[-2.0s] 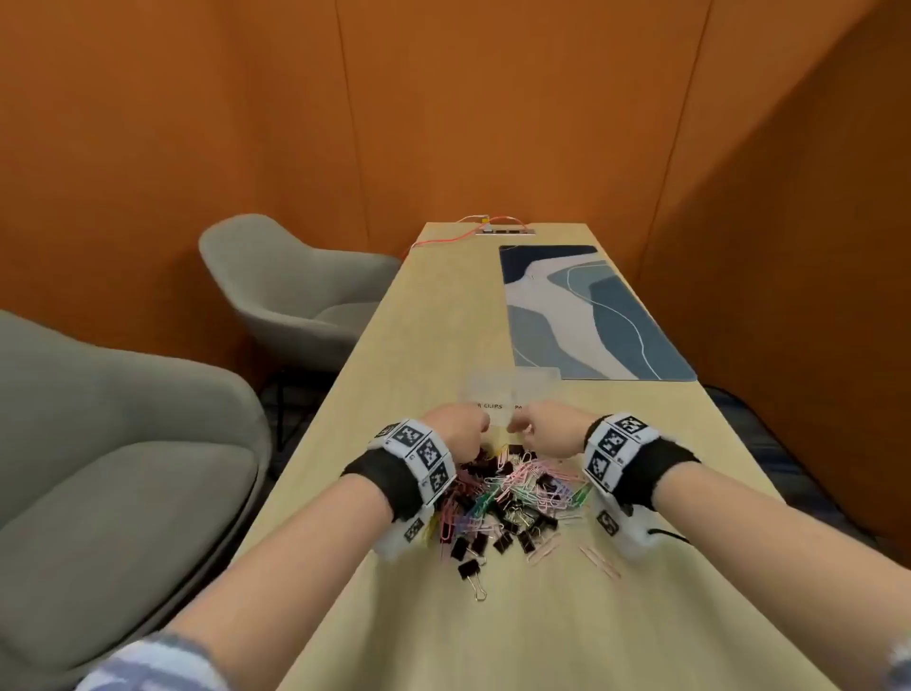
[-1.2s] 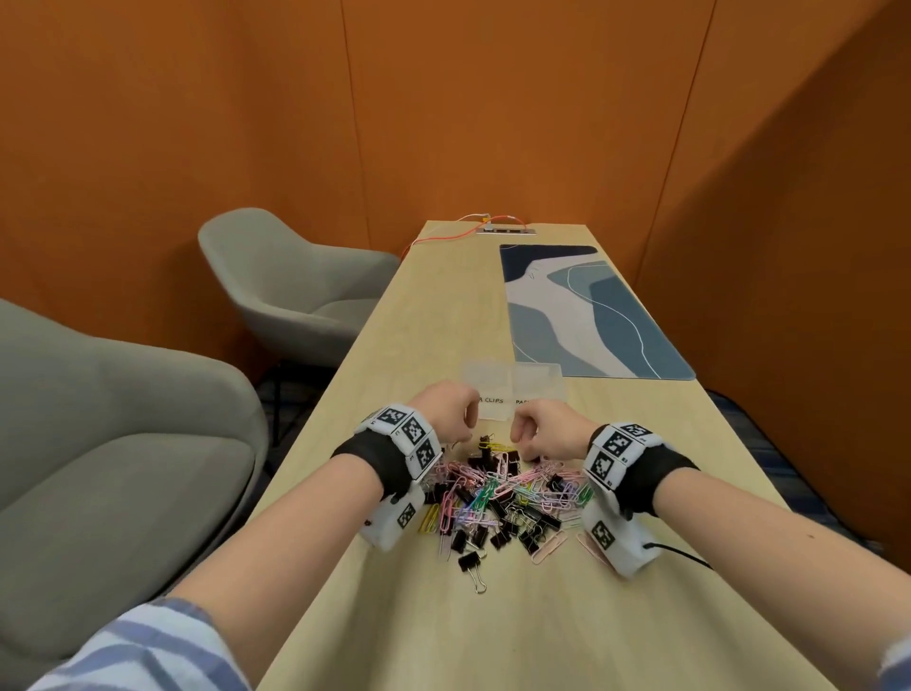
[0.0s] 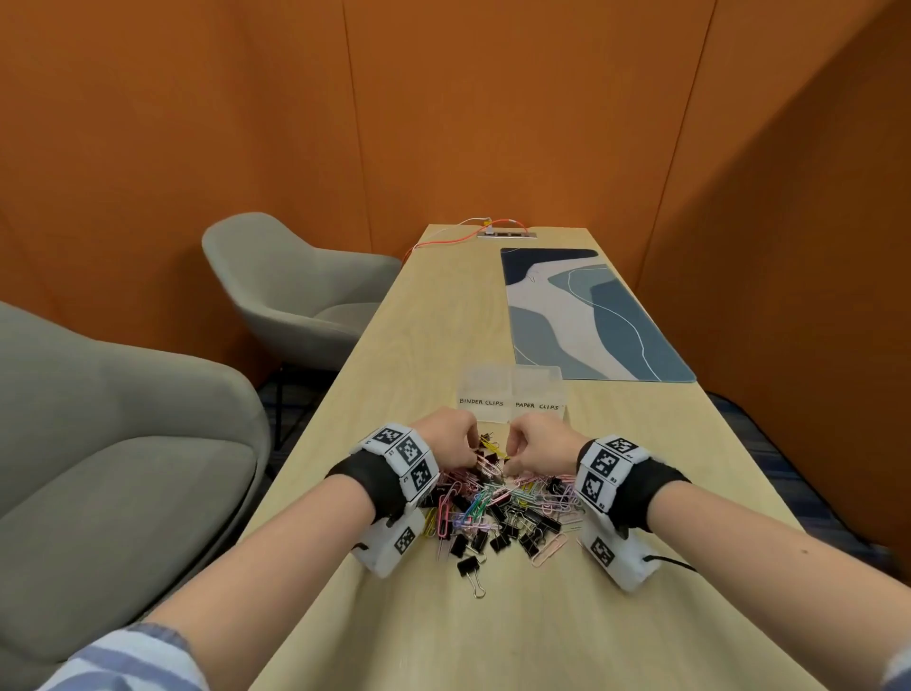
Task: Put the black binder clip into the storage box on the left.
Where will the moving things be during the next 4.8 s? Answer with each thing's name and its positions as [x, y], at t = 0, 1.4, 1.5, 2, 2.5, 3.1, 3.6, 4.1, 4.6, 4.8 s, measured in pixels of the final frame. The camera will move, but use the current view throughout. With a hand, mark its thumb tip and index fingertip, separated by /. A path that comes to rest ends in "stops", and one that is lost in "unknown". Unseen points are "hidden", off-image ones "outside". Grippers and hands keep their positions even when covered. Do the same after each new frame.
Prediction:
black binder clip: hidden [506, 457] [506, 459] [521, 446] [515, 365] [485, 390] stops
black binder clip: hidden hidden hidden [483, 439] [483, 439] [483, 439] [481, 439] [490, 431] [507, 425] hidden
left hand: [475, 454]/[474, 440] [478, 449]/[467, 447] [478, 444]/[466, 439] [449, 433]/[443, 427] [486, 368]/[478, 367] [456, 359]/[472, 357] [442, 448]/[446, 435] [443, 437]/[452, 427] [429, 424]/[450, 425] [396, 436]/[425, 450]
right hand: [502, 469]/[510, 455] [501, 465]/[496, 459] [502, 468]/[496, 458] [516, 454]/[522, 450] [521, 374]/[523, 370] [484, 381]/[482, 372] [494, 432]/[475, 437] [499, 434]/[491, 429] [493, 442]/[507, 425] [503, 421]/[493, 426]

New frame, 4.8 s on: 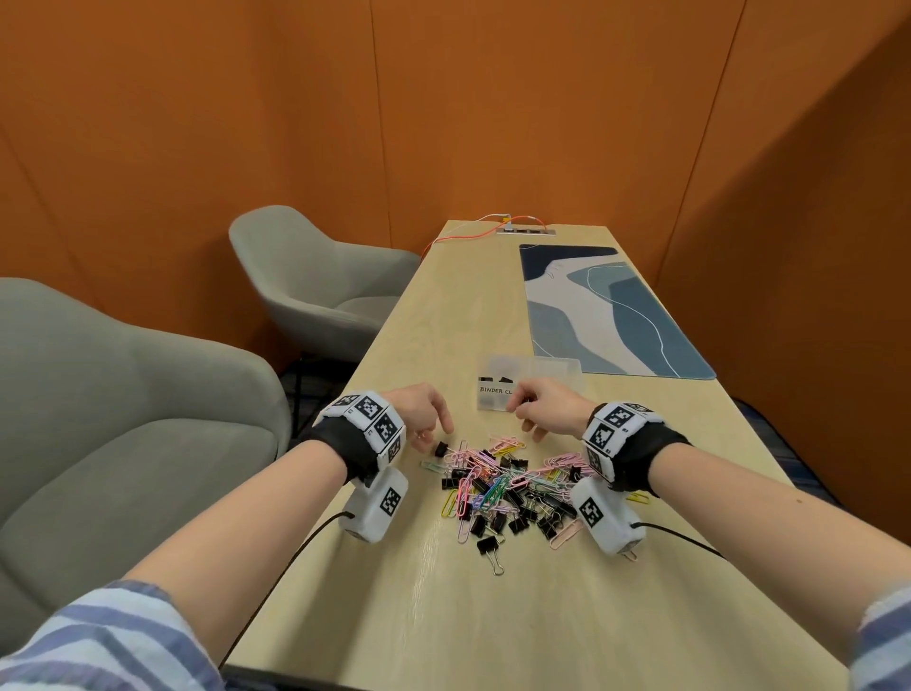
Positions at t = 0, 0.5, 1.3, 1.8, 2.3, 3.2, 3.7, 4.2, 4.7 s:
black binder clip: [441, 449] [443, 447] [460, 411] [488, 378] hidden hidden hidden hidden hidden
black binder clip: hidden hidden hidden hidden [528, 441] [549, 455] [516, 353] hidden hidden
left hand: [418, 421]/[447, 435] [440, 460]/[442, 441] [456, 417]/[455, 404] [484, 387]/[481, 374] [496, 358]/[495, 361] [490, 437]/[490, 432] [495, 453]/[491, 436] [470, 397]/[465, 400] [499, 367]/[502, 362]
right hand: [523, 410]/[513, 413] [487, 438]/[480, 430] [526, 436]/[518, 446] [521, 439]/[518, 448] [516, 457]/[515, 447] [543, 447]/[538, 443] [513, 365]/[509, 360] [498, 414]/[483, 415] [519, 391]/[518, 383]

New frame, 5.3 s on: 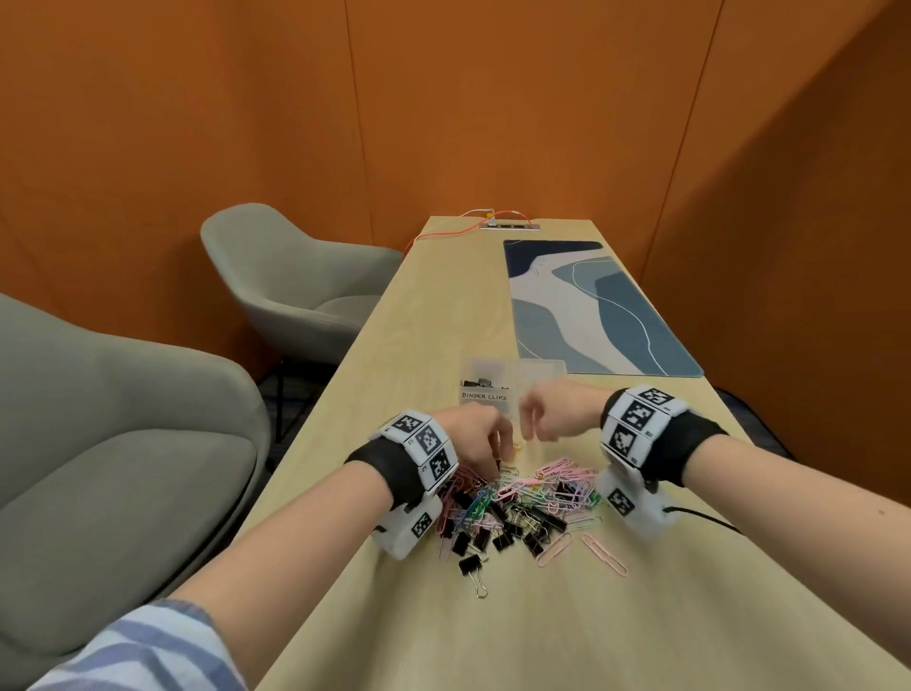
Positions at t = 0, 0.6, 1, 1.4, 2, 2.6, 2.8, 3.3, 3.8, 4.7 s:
black binder clip: hidden hidden hidden hidden hidden [457, 433] [463, 389] hidden hidden hidden
left hand: [492, 478]/[504, 461] [483, 442]/[484, 432] [458, 423]/[472, 436] [453, 466]/[446, 458] [455, 485]/[446, 470] [471, 418]/[445, 426] [472, 380]/[456, 380] [485, 372]/[482, 364] [446, 384]/[457, 388] [444, 451]/[442, 447]
right hand: [545, 426]/[526, 436] [558, 473]/[559, 470] [562, 449]/[546, 463] [544, 468]/[530, 474] [531, 483]/[525, 469] [528, 465]/[529, 463] [535, 421]/[540, 435] [510, 356]/[514, 362] [493, 359]/[487, 361] [497, 491]/[488, 473]

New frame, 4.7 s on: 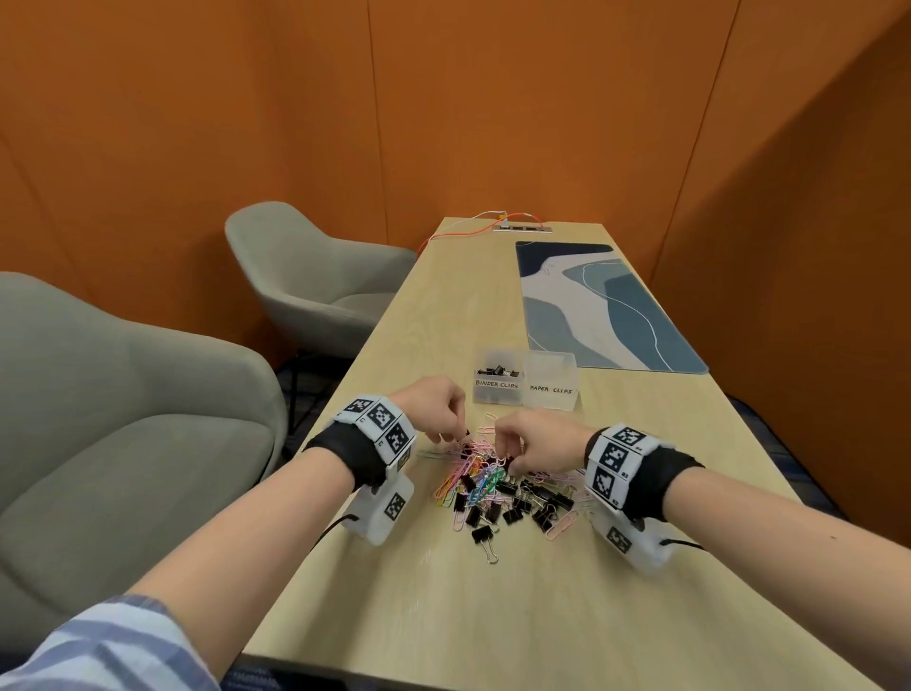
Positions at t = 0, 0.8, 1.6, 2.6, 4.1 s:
left hand: [459, 432]/[458, 427] [482, 437]/[447, 441] [477, 447]/[466, 432] [465, 418]/[439, 417] [507, 353]/[495, 352]
right hand: [508, 470]/[500, 454] [508, 448]/[509, 442] [507, 428]/[506, 418] [489, 442]/[487, 444] [502, 431]/[493, 431]

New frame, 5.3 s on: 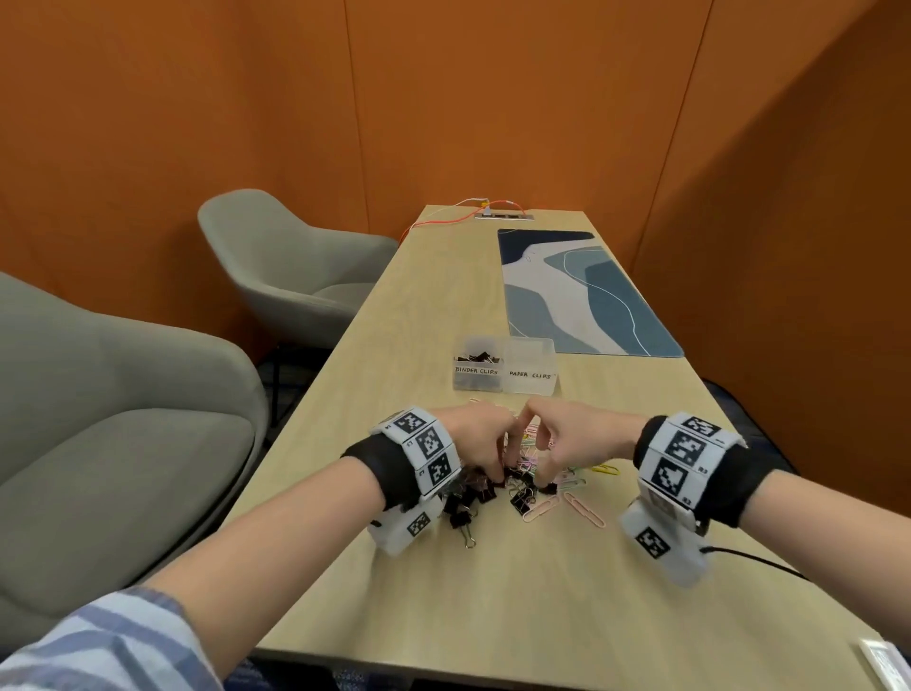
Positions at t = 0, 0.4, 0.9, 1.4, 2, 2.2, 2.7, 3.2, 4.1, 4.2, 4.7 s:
black binder clip: hidden [483, 457] [479, 428] [472, 406] [487, 351] hidden hidden hidden hidden hidden hidden
black binder clip: hidden hidden hidden [544, 482] [544, 482] [544, 482] [544, 482] [531, 433] [511, 356] [502, 353] [524, 406]
black binder clip: hidden hidden hidden hidden [521, 480] [521, 480] [521, 480] [520, 469] [501, 343] [490, 340] [505, 396]
left hand: [502, 484]/[511, 463] [482, 454]/[488, 441] [476, 421]/[477, 409] [471, 399]/[470, 387] [486, 346]/[486, 339] [483, 348]/[483, 347] [507, 457]/[518, 438] [496, 452]/[498, 441] [463, 344]/[465, 344] [458, 362]/[460, 366] [497, 371]/[493, 372]
right hand: [536, 482]/[522, 433] [510, 498]/[499, 468] [509, 473]/[496, 464] [512, 461]/[499, 467] [524, 358]/[522, 353] [504, 338]/[500, 337] [545, 379]/[528, 390] [523, 471]/[517, 466] [506, 350]/[505, 341] [497, 347]/[496, 338] [513, 398]/[508, 389]

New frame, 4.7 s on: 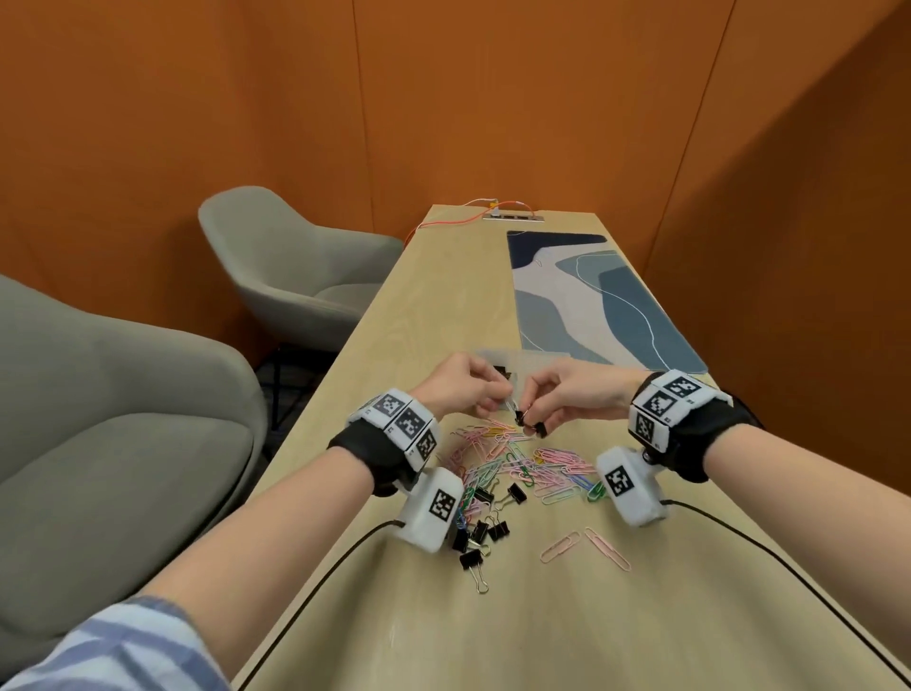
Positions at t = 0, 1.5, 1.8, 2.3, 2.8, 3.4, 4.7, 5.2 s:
black binder clip: hidden hidden hidden hidden [482, 495] [504, 489] hidden hidden
left hand: [511, 390]/[507, 392] [493, 471]/[498, 463] [508, 480]/[506, 465] [507, 465]/[509, 456] [431, 454]/[431, 481] [454, 514]/[437, 500] [473, 345]/[478, 351] [451, 550]/[462, 512]
right hand: [528, 421]/[524, 411] [503, 521]/[500, 516] [529, 478]/[535, 474] [523, 482]/[520, 492] [494, 488]/[494, 483] [508, 486]/[527, 487] [500, 398]/[484, 404] [496, 534]/[474, 523]

